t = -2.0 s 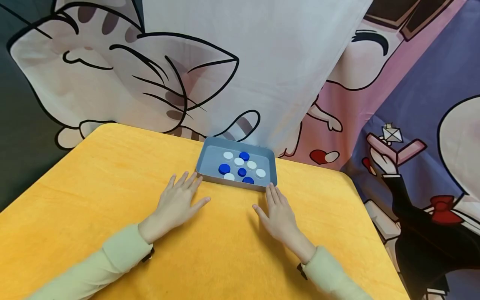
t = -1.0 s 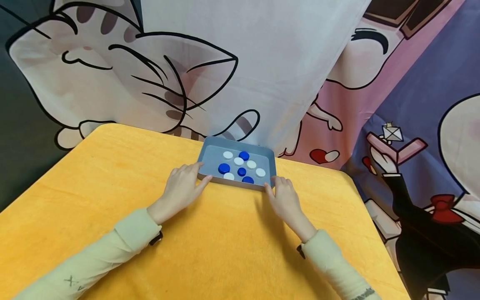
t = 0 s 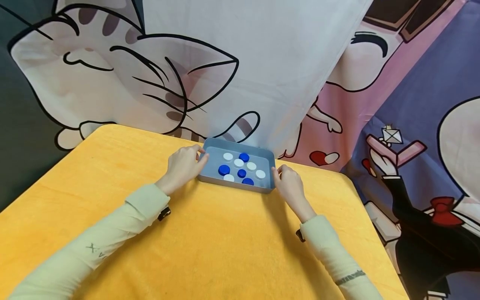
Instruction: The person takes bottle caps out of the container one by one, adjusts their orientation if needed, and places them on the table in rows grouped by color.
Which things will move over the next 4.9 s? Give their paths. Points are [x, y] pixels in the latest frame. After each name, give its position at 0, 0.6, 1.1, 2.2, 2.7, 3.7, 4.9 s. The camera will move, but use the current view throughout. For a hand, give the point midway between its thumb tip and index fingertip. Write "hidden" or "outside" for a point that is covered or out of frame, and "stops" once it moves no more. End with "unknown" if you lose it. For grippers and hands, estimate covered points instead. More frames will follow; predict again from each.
gray-blue rectangular tray: [236, 166] [236, 166] [236, 165] [237, 165] [236, 168] [234, 174] [234, 180]
blue bottle cap: [244, 157] [244, 157] [244, 157] [244, 157] [244, 159] [243, 165] [242, 171]
white bottle cap: [251, 166] [251, 166] [251, 166] [251, 166] [251, 168] [250, 174] [250, 181]
left hand: [205, 154] [202, 147] [202, 153] [199, 156] [198, 159] [195, 165] [194, 171]
right hand: [276, 173] [278, 169] [278, 173] [275, 177] [275, 179] [275, 186] [276, 193]

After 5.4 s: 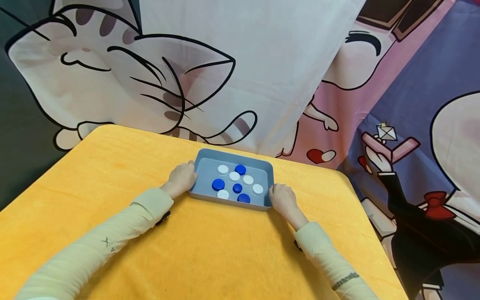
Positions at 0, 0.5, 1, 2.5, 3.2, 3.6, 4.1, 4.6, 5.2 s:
right hand: [273, 192] [273, 192] [273, 193] [273, 173] [266, 163] [259, 161] [250, 159] [243, 161] [242, 163]

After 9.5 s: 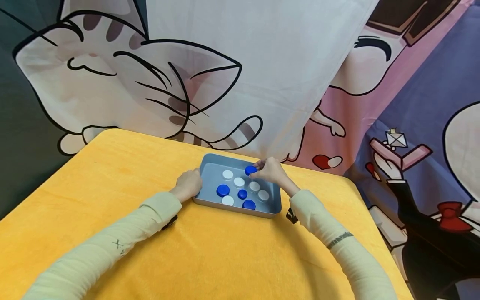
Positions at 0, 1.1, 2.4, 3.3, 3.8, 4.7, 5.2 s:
blue bottle cap: [251, 171] [245, 178] [226, 195] [214, 209] [209, 213] [205, 220] [205, 220]
right hand: [251, 173] [245, 182] [225, 199] [213, 213] [207, 217] [203, 224] [202, 225]

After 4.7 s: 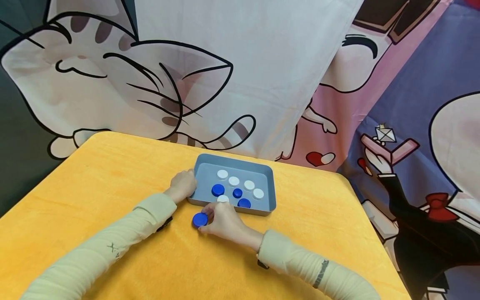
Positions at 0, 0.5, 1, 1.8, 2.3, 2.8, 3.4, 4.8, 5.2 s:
right hand: [198, 224] [197, 225] [198, 225] [196, 222] [197, 216] [203, 203] [211, 187] [241, 172] [246, 175]

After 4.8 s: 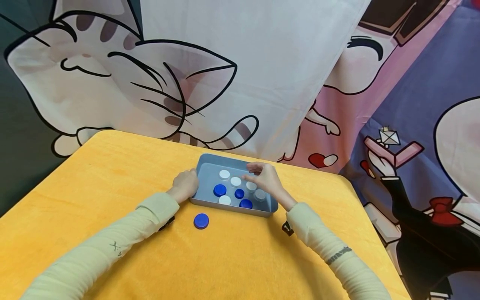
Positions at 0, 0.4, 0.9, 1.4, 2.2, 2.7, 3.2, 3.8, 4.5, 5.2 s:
right hand: [243, 172] [249, 176] [251, 181] [249, 186] [249, 187] [249, 188] [250, 188] [250, 186] [252, 186] [246, 191]

